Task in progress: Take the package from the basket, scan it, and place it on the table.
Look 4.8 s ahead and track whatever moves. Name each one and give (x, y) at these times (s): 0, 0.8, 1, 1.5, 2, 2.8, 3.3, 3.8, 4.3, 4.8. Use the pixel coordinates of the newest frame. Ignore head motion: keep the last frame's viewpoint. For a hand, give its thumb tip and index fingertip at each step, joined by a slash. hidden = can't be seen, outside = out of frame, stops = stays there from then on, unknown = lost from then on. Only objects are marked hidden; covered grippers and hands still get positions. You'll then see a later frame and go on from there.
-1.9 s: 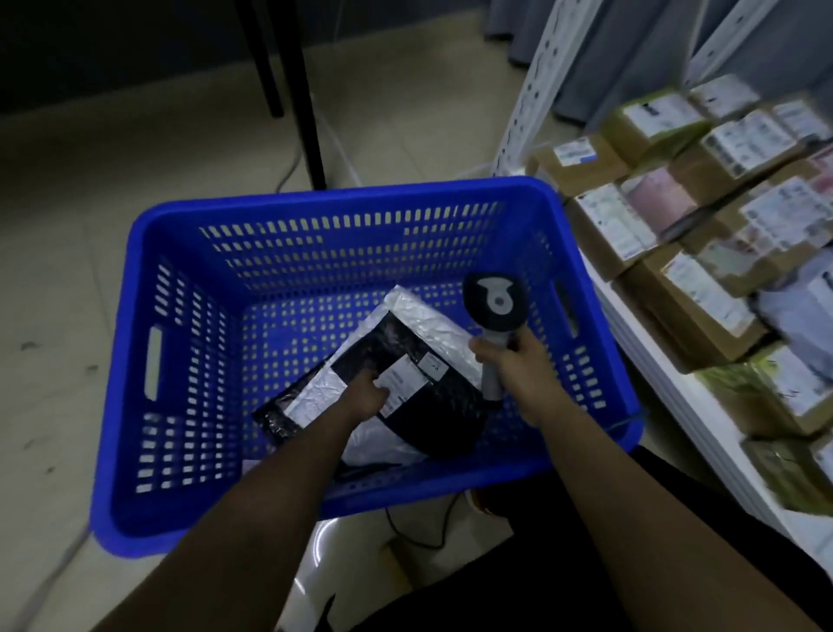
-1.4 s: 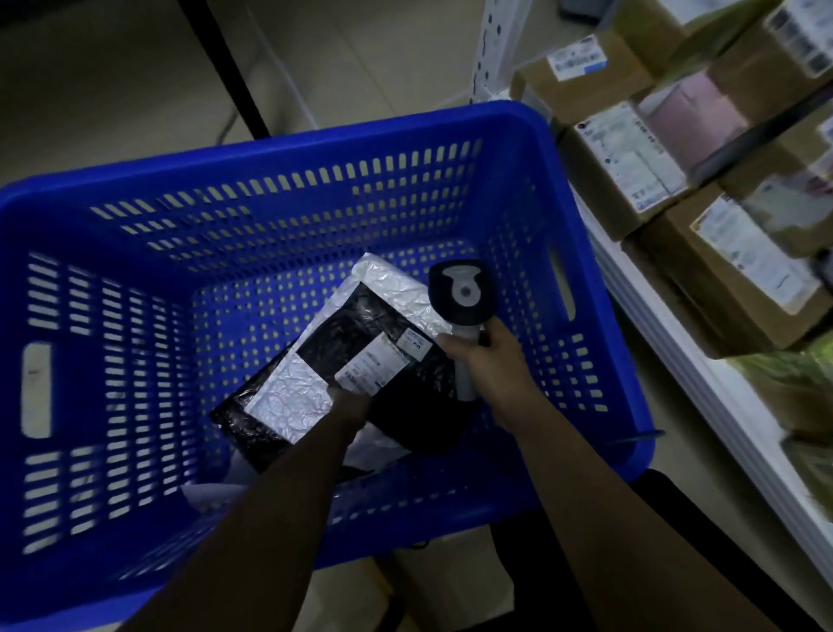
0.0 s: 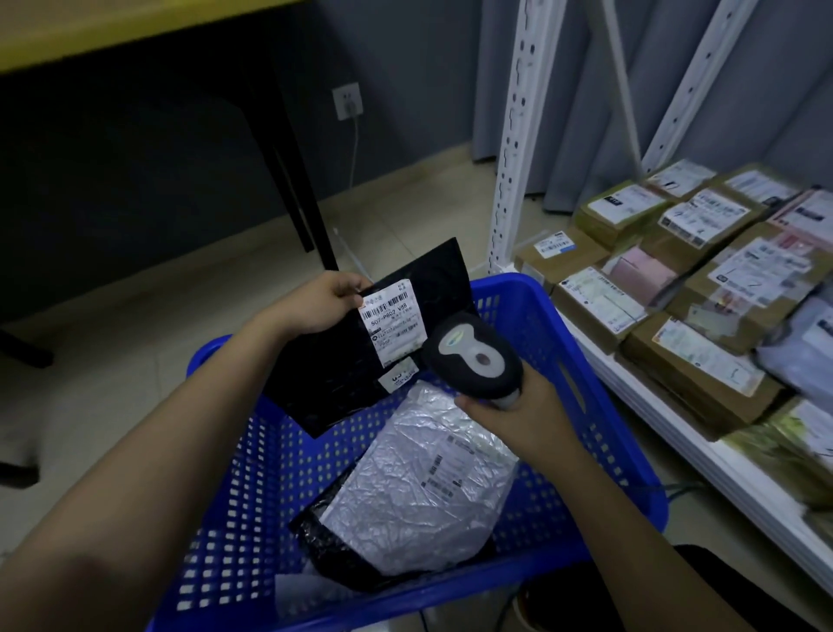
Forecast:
handheld barcode scanner: (479, 365) (514, 358) (562, 338) outside outside outside (603, 392) (452, 393) (462, 396) (513, 338)
black plastic mailer: (368, 339) (385, 336) (419, 330) (774, 355) outside outside stops
white bubble mailer: (419, 480) (419, 480) (419, 480) (419, 480) (419, 480) (419, 480) (419, 480) (423, 487) (432, 485) (429, 453)
left hand: (359, 299)/(374, 301) (375, 297)/(391, 299) (413, 288)/(431, 290) (828, 274)/outside outside (701, 378)/(731, 364) (458, 461)/(446, 447) (413, 493)/(381, 470) (393, 486)/(355, 473) (391, 435)/(399, 419)
right hand: (455, 397)/(473, 358) (492, 392)/(508, 376) (535, 365)/(557, 357) outside outside outside (591, 426)/(591, 386) (451, 411)/(463, 400) (454, 415)/(464, 414) (496, 359)/(503, 355)

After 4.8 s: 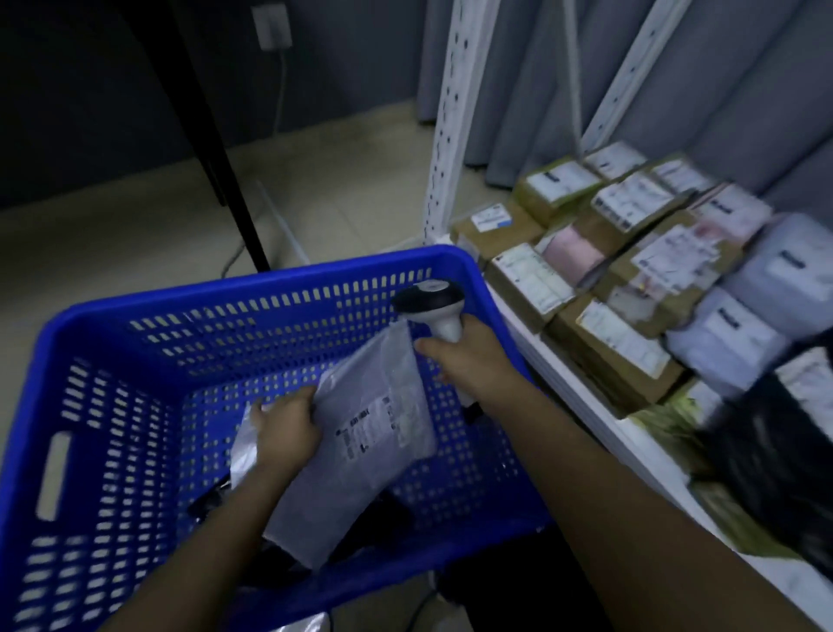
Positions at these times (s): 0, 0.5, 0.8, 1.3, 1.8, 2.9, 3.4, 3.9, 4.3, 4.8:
handheld barcode scanner: (437, 315) (827, 276) outside outside outside outside outside outside outside outside
white bubble mailer: (345, 437) (474, 348) (697, 368) outside (775, 366) (798, 357) (804, 358) outside outside outside
left hand: (303, 418)/(314, 400) (531, 296)/(592, 256) outside (818, 325)/(732, 268) (775, 316)/(763, 302) (764, 312)/(754, 295) (764, 311)/(752, 296) outside outside outside
right hand: (418, 338)/(426, 334) (693, 336)/(763, 289) outside outside outside outside outside outside outside outside

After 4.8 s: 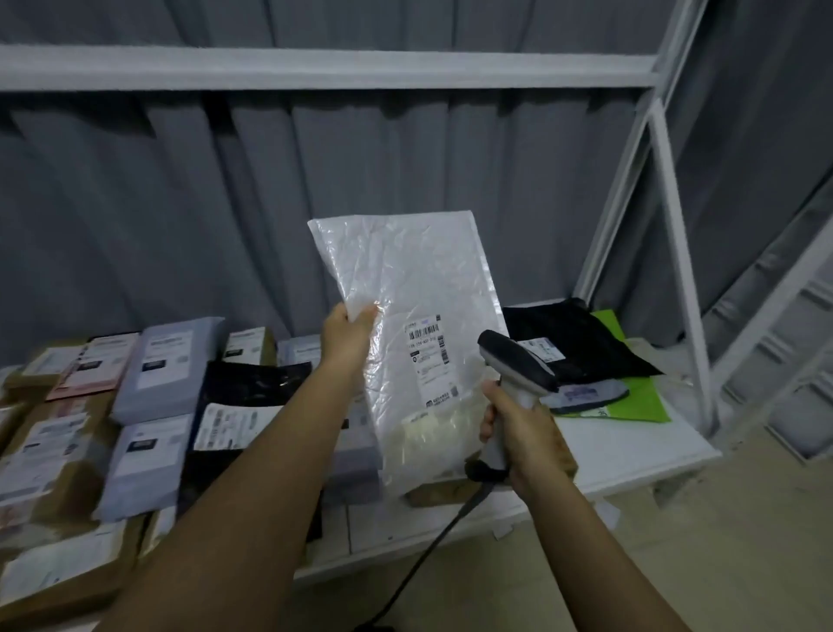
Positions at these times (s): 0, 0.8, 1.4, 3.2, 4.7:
handheld barcode scanner: (515, 384) (397, 388) outside outside (265, 403)
white bubble mailer: (416, 341) (464, 383) stops
black bubble mailer: hidden hidden hidden outside (103, 545)
left hand: (375, 304)/(373, 303) (325, 392)/(334, 369) outside outside outside
right hand: (481, 387)/(489, 403) (375, 405)/(375, 401) outside outside (199, 434)/(251, 400)

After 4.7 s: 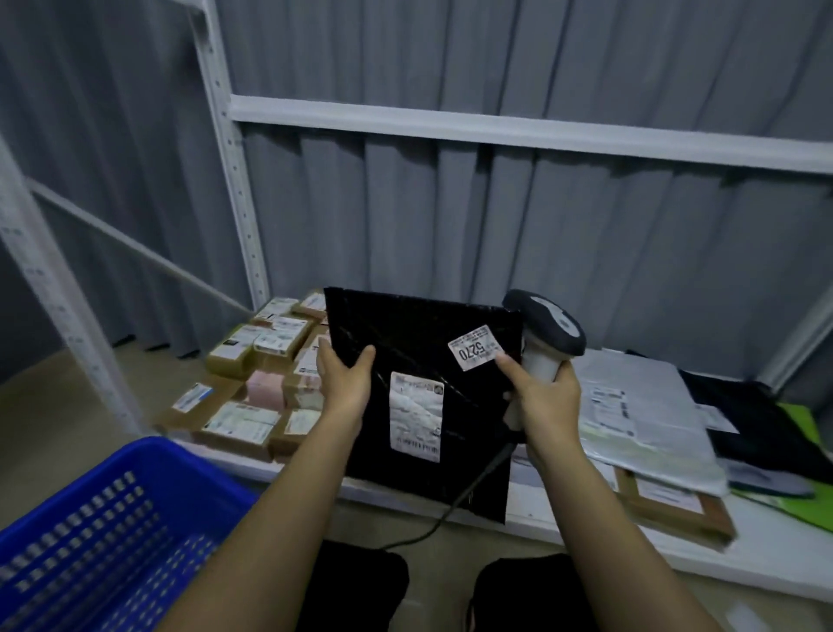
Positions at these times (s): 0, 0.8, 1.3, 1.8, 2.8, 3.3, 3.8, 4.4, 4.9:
handheld barcode scanner: (541, 345) (508, 403) (493, 425) (498, 421) (690, 413) (654, 407) (535, 392) (134, 548) outside
black bubble mailer: (423, 397) (403, 379) (367, 376) (367, 377) (591, 362) (658, 408) stops
left hand: (373, 340)/(331, 331) (343, 358)/(345, 352) (315, 370)/(312, 368) (313, 369)/(313, 365) (547, 310)/(543, 309) (576, 357)/(556, 332) (457, 395)/(465, 386) outside outside
right hand: (502, 350)/(527, 343) (490, 413)/(496, 413) (474, 447)/(493, 453) (479, 442)/(498, 449) (652, 412)/(656, 416) (626, 408)/(632, 410) (514, 397)/(512, 397) (103, 597)/(121, 561) outside

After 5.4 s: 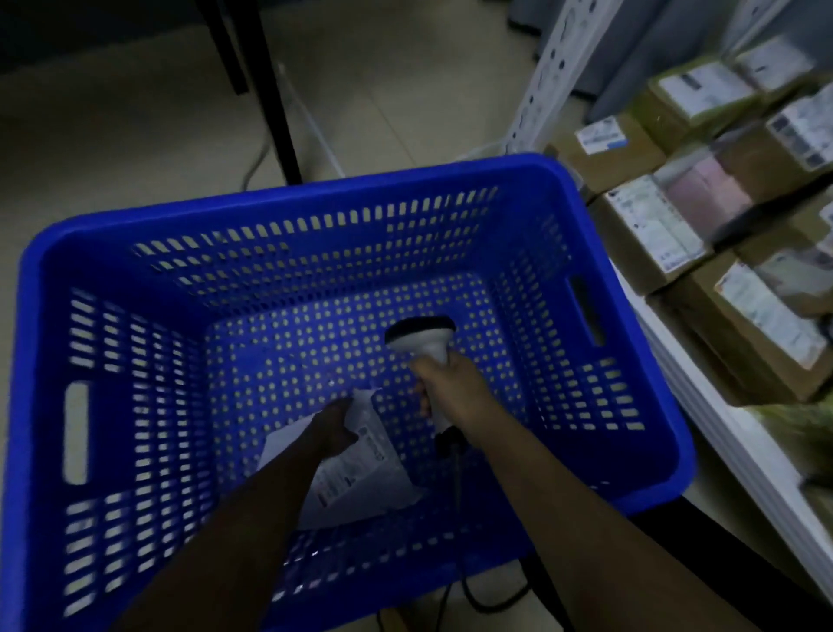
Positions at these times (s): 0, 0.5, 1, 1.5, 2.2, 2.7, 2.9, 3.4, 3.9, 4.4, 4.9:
handheld barcode scanner: (428, 353) (462, 335) (600, 351) hidden hidden hidden hidden hidden hidden hidden hidden
gray plastic mailer: (341, 466) (343, 468) (446, 386) hidden hidden hidden hidden hidden hidden hidden hidden
left hand: (354, 432)/(345, 393) (359, 410)/(351, 396) (424, 313)/(415, 324) unknown
right hand: (411, 364)/(418, 383) (447, 342)/(454, 355) (563, 369)/(572, 377) unknown

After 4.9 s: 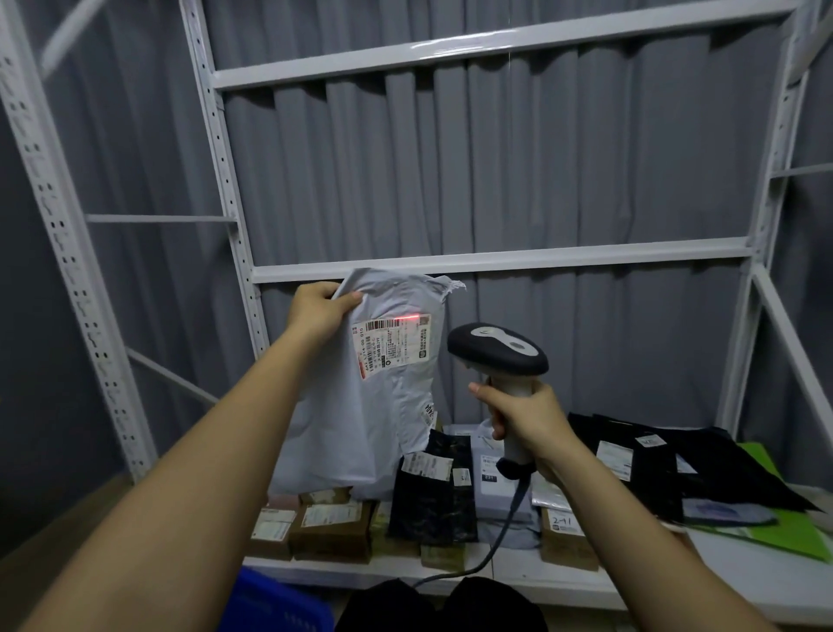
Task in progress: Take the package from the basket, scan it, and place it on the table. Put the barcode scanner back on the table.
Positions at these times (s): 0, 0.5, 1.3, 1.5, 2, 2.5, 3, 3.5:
handheld barcode scanner: (504, 371) (573, 417) (640, 430) (628, 438) (577, 433) (362, 436) outside outside
gray plastic mailer: (364, 384) (444, 405) (580, 417) (575, 424) (532, 424) (520, 450) hidden hidden
left hand: (360, 292)/(359, 296) (428, 332)/(427, 337) (579, 375)/(578, 377) (573, 391)/(563, 379) (529, 418)/(525, 405) (316, 469)/(321, 455) outside outside
right hand: (470, 387)/(485, 398) (544, 416)/(552, 423) (616, 428)/(620, 431) (607, 440)/(610, 444) (567, 431)/(563, 435) (344, 439)/(346, 438) outside outside

